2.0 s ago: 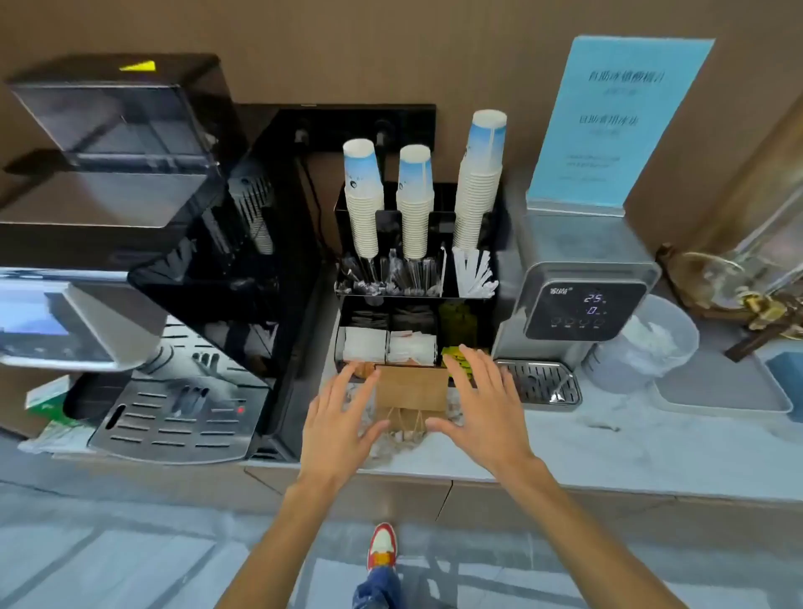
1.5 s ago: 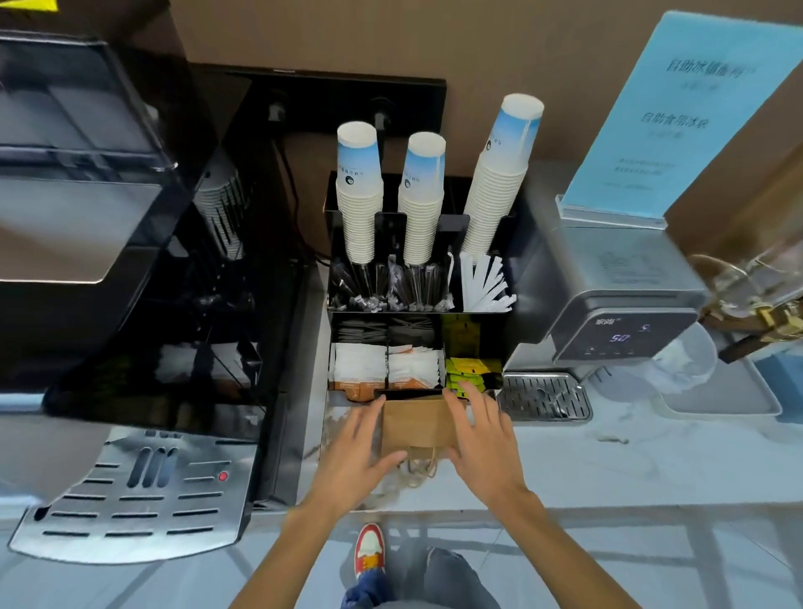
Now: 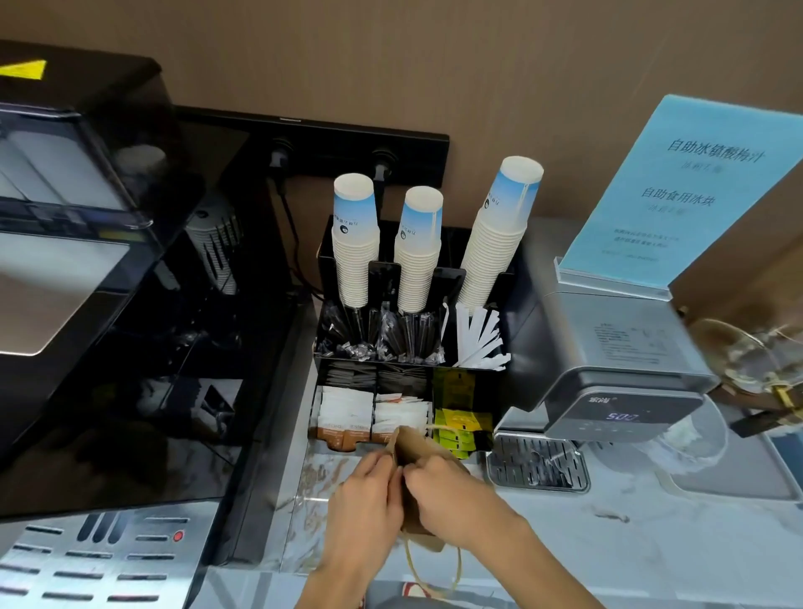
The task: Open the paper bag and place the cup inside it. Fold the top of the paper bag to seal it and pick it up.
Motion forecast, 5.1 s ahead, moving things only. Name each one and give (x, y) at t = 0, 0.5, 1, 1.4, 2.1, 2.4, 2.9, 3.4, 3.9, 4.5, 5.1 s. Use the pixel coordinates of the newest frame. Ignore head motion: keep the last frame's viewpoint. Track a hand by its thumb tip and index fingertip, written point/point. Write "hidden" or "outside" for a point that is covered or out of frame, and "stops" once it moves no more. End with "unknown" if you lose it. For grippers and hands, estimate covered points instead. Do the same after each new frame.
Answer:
brown paper bag with handles: (415, 483) (420, 492) (439, 480) (459, 499) (455, 508) (451, 501) (447, 486) (447, 487) (447, 481) (448, 487) (433, 506)
blue and white paper cup: hidden (413, 495) (426, 498) hidden hidden hidden (433, 493) (435, 491) (437, 486) (437, 486) hidden
left hand: (394, 466)/(396, 469) (366, 482)/(378, 480) (397, 487)/(397, 489) (402, 501)/(402, 503) (392, 498)/(393, 511) (391, 493)/(389, 513) (388, 482)/(394, 499) (391, 484)/(396, 501) (397, 479)/(397, 497) (373, 439)/(397, 464) (433, 499)/(440, 490)
right hand: (428, 489)/(413, 488) (454, 487)/(430, 443) (433, 477)/(425, 470) (431, 490)/(430, 473) (407, 493)/(406, 496) (408, 499)/(403, 490) (455, 514)/(454, 506) (454, 514)/(450, 504) (448, 469)/(439, 479) (505, 453)/(493, 472) (431, 508)/(427, 482)

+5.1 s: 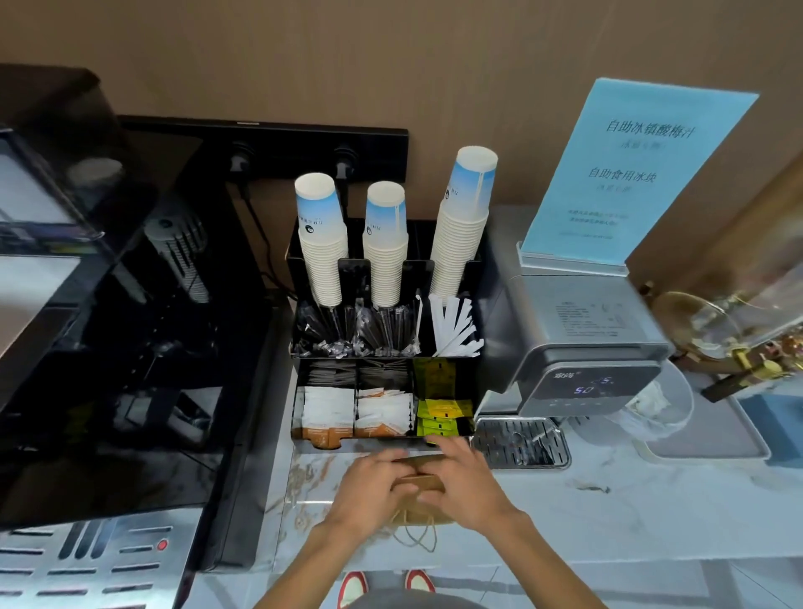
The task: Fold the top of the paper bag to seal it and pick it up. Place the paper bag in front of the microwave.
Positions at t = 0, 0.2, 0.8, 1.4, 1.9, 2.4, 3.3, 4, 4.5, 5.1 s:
brown paper bag with handles: (419, 492) (416, 493) (418, 495) (412, 480) (397, 317) (453, 202) outside outside outside outside
left hand: (416, 485)/(423, 476) (404, 482)/(405, 483) (396, 492)/(400, 481) (377, 471)/(365, 499) (341, 275)/(338, 302) (375, 128)/(356, 190) outside outside outside outside
right hand: (415, 495)/(411, 470) (408, 488)/(417, 480) (440, 495)/(442, 495) (440, 472)/(472, 486) (438, 290)/(454, 305) (523, 169)/(503, 155) outside outside outside outside

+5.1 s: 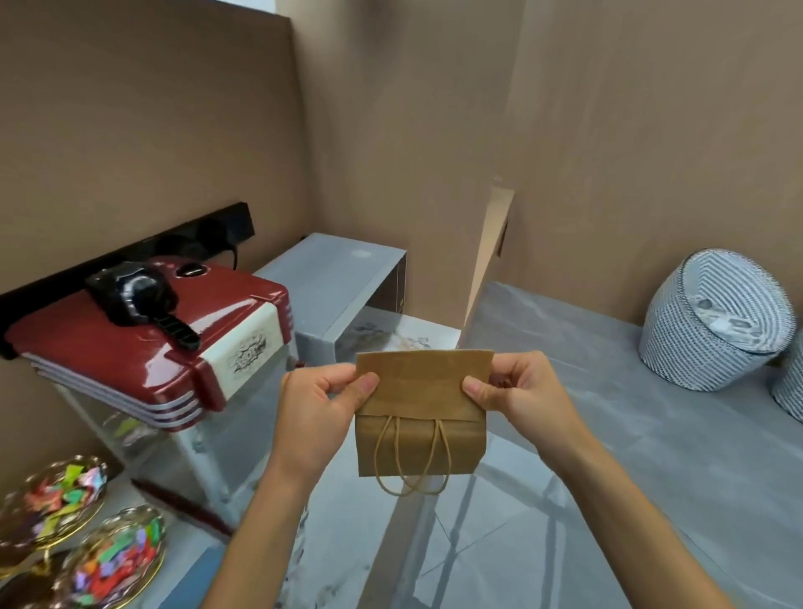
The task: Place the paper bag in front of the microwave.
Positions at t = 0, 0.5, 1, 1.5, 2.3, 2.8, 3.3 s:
brown paper bag with handles: (423, 412) (483, 318) (448, 306) (420, 337) (417, 347) stops
left hand: (370, 370)/(384, 382) (441, 303)/(459, 310) (422, 312)/(434, 314) (405, 347)/(406, 349) (402, 355)/(398, 352) (401, 364)/(394, 357) (398, 365)/(393, 358)
right hand: (465, 379)/(452, 381) (502, 296)/(493, 293) (457, 292)/(462, 296) (424, 327)/(425, 326) (410, 331)/(409, 340) (408, 329)/(401, 340) (411, 324)/(400, 335)

